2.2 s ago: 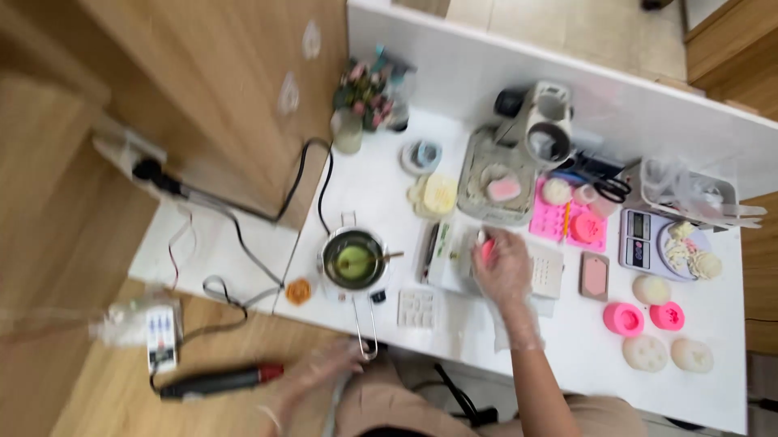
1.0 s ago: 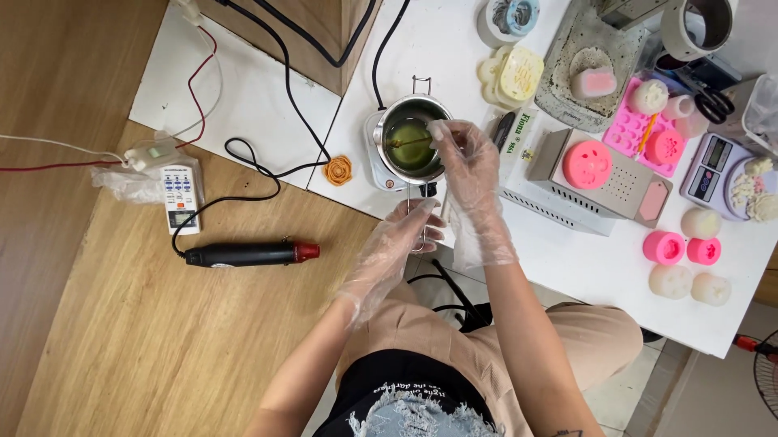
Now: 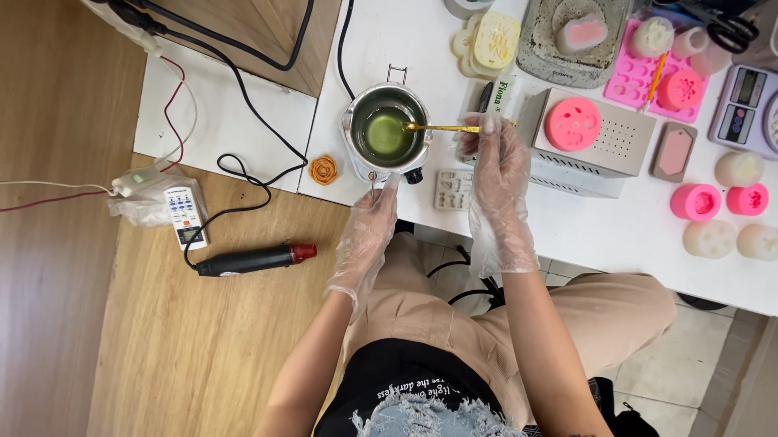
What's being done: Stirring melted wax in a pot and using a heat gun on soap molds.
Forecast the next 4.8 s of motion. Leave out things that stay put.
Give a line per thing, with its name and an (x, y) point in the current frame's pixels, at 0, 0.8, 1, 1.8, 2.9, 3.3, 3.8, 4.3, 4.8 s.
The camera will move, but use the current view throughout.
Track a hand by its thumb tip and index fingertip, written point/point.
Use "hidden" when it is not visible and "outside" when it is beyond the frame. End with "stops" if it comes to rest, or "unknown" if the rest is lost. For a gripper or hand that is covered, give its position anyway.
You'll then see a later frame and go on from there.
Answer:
steel melting pot: (388, 129) (385, 128) (383, 128) (381, 122) (387, 131) (421, 124) (476, 120) (507, 118) (533, 112)
gold spoon: (447, 127) (414, 132) (414, 132) (414, 132) (414, 132) (449, 139) (525, 139) (674, 129) (677, 116)
left hand: (398, 179)/(397, 208) (397, 179)/(392, 209) (397, 178)/(391, 206) (393, 174)/(391, 203) (399, 185)/(391, 215) (428, 190)/(407, 230) (466, 209)/(451, 231) (507, 197)/(480, 223) (531, 177)/(505, 199)
right hand: (489, 119)/(467, 121) (456, 134)/(449, 125) (454, 162)/(448, 160) (421, 163)/(409, 167) (462, 151)/(472, 137) (487, 140)/(491, 126) (568, 139)/(562, 123) (707, 179)/(662, 175) (730, 168)/(679, 172)

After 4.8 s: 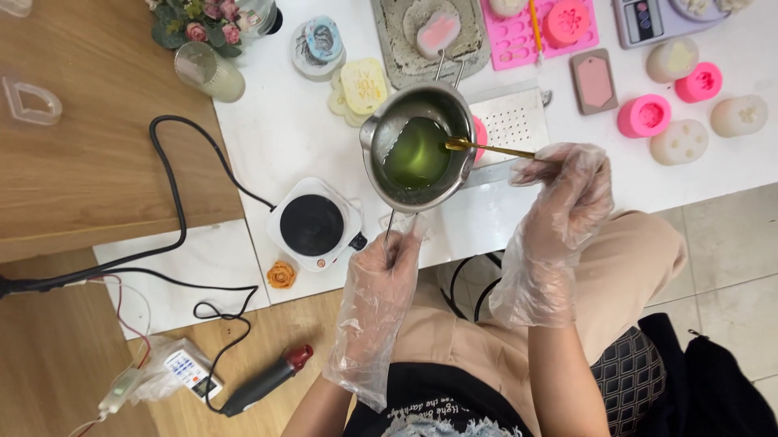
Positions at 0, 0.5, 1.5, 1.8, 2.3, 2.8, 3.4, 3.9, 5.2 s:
steel melting pot: (419, 146) (418, 142) (423, 149) (421, 146) (404, 142) (395, 143) (397, 143) (401, 143) (417, 141)
gold spoon: (491, 148) (462, 146) (464, 165) (471, 164) (496, 155) (510, 161) (494, 168) (517, 152) (471, 158)
left hand: (419, 234)/(409, 262) (415, 228)/(402, 255) (421, 230)/(405, 257) (417, 233)/(406, 252) (408, 221)/(402, 249) (404, 220)/(395, 256) (403, 223)/(397, 253) (406, 218)/(395, 252) (419, 222)/(412, 241)
right hand: (585, 155)/(551, 170) (538, 164)/(524, 164) (537, 157)/(515, 163) (544, 153)/(520, 159) (575, 144)/(545, 152) (580, 157)/(558, 157) (550, 177)/(536, 184) (592, 151)/(564, 153) (544, 139)/(517, 148)

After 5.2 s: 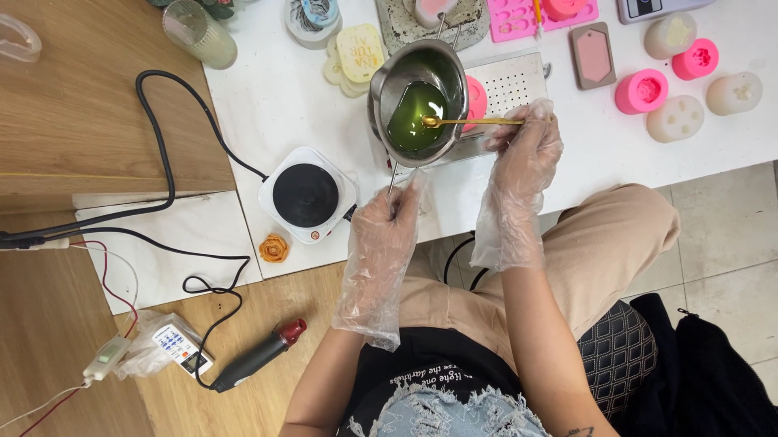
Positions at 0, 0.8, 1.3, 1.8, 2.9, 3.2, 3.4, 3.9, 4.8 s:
steel melting pot: (418, 103) (403, 103) (405, 100) (404, 101) (424, 102) (415, 103) (403, 99) stops
gold spoon: (473, 121) (515, 119) (512, 116) (522, 117) (471, 118) (487, 116) (504, 115) (513, 120) (516, 117)
left hand: (417, 187)/(410, 207) (407, 179)/(397, 217) (408, 178)/(395, 215) (408, 178)/(398, 213) (417, 187)/(405, 207) (415, 183)/(402, 210) (407, 179)/(398, 212) stops
right hand: (546, 107)/(518, 117) (585, 124)/(565, 124) (566, 135)/(553, 144) (599, 118)/(574, 120) (538, 110)/(514, 116) (562, 108)/(532, 117) (579, 109)/(551, 117) (581, 125)/(561, 125) (580, 120)/(561, 122)

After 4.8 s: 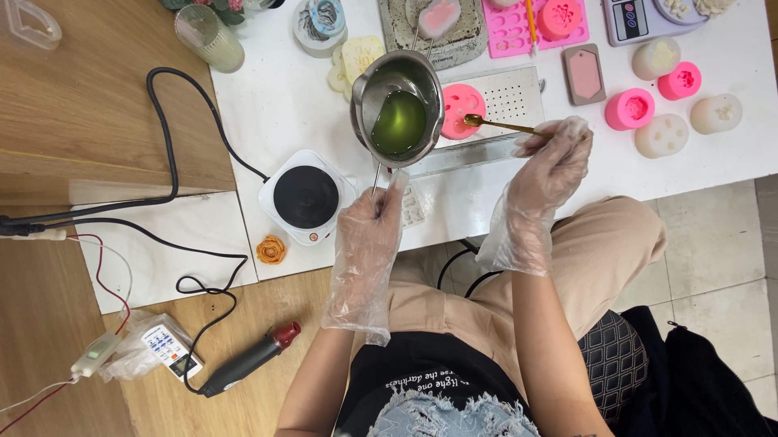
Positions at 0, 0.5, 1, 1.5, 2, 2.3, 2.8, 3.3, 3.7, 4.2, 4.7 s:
steel melting pot: (397, 108) (404, 107) (411, 108) (415, 108) (393, 109) (388, 110) (386, 111) (387, 109) (391, 105) (414, 96) (425, 85)
gold spoon: (507, 126) (483, 119) (466, 123) (468, 125) (501, 128) (501, 129) (498, 126) (496, 123) (508, 116) (471, 107) (478, 103)
left hand: (402, 184)/(394, 218) (407, 184)/(396, 212) (412, 190)/(401, 208) (414, 190)/(405, 212) (400, 185)/(390, 217) (395, 184)/(386, 222) (393, 185)/(385, 220) (393, 182)/(385, 221) (397, 180)/(389, 212) (412, 175)/(401, 205) (419, 166)/(405, 197)
right hand: (568, 128)/(550, 130) (565, 115)/(536, 124) (527, 119)/(512, 118) (537, 113)/(511, 122) (570, 123)/(545, 132) (563, 134)/(547, 134) (555, 137)/(542, 140) (551, 130)/(537, 134) (577, 110)/(555, 121) (534, 106)/(520, 109) (549, 90)/(525, 101)

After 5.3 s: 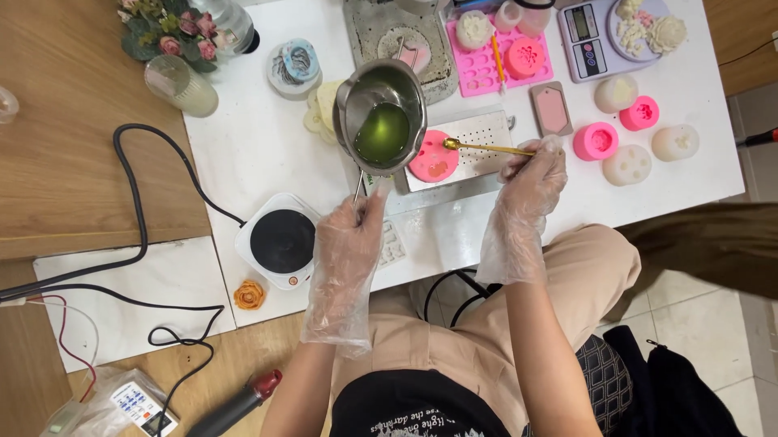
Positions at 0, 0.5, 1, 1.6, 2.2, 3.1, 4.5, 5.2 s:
steel melting pot: (381, 117) (379, 122) (384, 122) (409, 124) (414, 127) (389, 120) (397, 121) (401, 119)
gold spoon: (487, 147) (476, 147) (481, 144) (465, 135) (467, 137) (485, 147) (468, 133) (450, 137)
left hand: (383, 193)/(377, 219) (384, 195)/(377, 223) (388, 194)/(381, 224) (405, 198)/(391, 226) (409, 201)/(394, 231) (390, 193)/(379, 220) (397, 194)/(384, 221) (401, 196)/(391, 221)
right hand: (553, 142)/(529, 150) (533, 150)/(520, 154) (532, 145)/(519, 153) (530, 130)/(510, 134) (529, 129)/(507, 137) (547, 142)/(528, 147) (543, 132)/(516, 136) (514, 123)/(492, 132)

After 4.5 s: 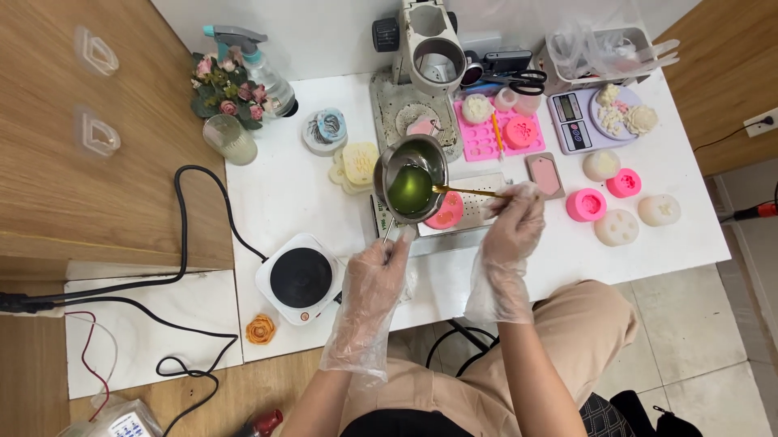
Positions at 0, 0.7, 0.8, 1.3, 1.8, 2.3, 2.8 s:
gold spoon: (469, 192) (454, 195) (454, 196) (459, 195) (481, 203) stops
right hand: (531, 191)/(509, 195) (507, 185)/(489, 192) (507, 185)/(489, 193) (509, 186)/(492, 192) (535, 199)/(517, 206) stops

